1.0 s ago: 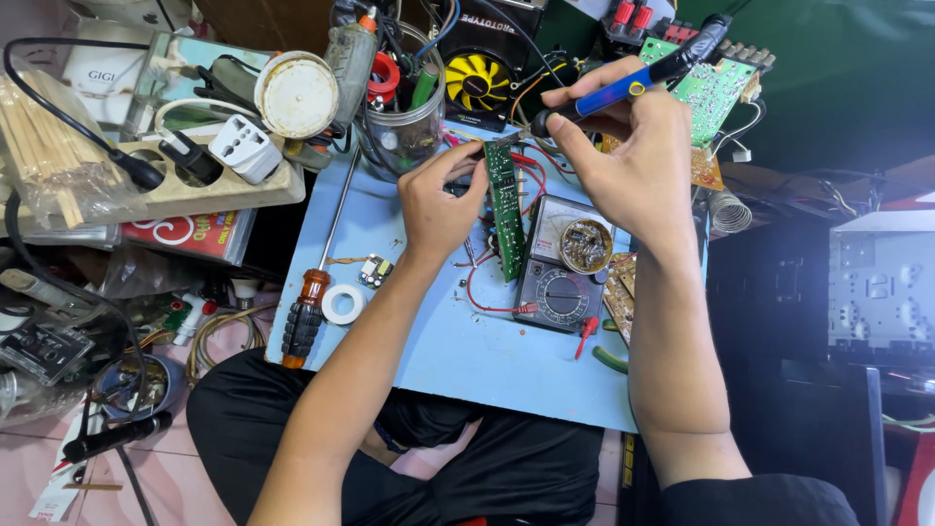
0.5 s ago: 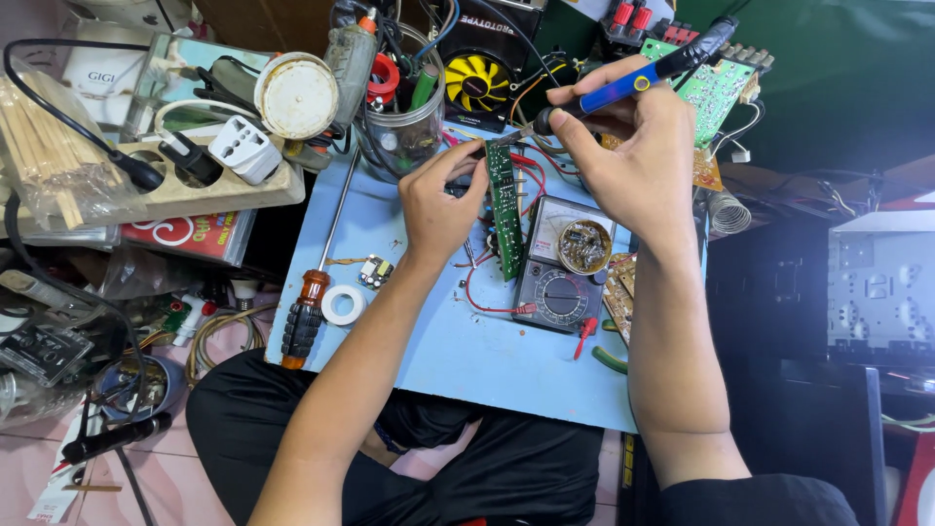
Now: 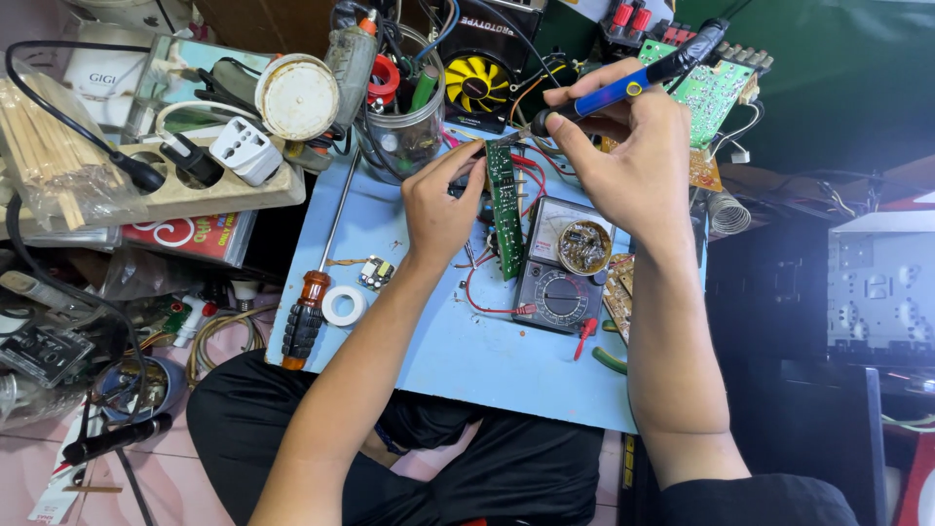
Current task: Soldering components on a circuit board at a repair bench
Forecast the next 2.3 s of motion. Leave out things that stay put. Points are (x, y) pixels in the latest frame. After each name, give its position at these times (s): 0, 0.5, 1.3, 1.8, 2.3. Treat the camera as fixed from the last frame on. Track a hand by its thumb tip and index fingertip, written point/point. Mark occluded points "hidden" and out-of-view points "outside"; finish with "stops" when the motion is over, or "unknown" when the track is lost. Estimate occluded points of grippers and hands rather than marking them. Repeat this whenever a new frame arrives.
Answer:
right hand: (557, 120)/(572, 98) (556, 114)/(574, 95) (535, 101)/(555, 99) (563, 93)/(591, 99) (556, 96)/(584, 96)

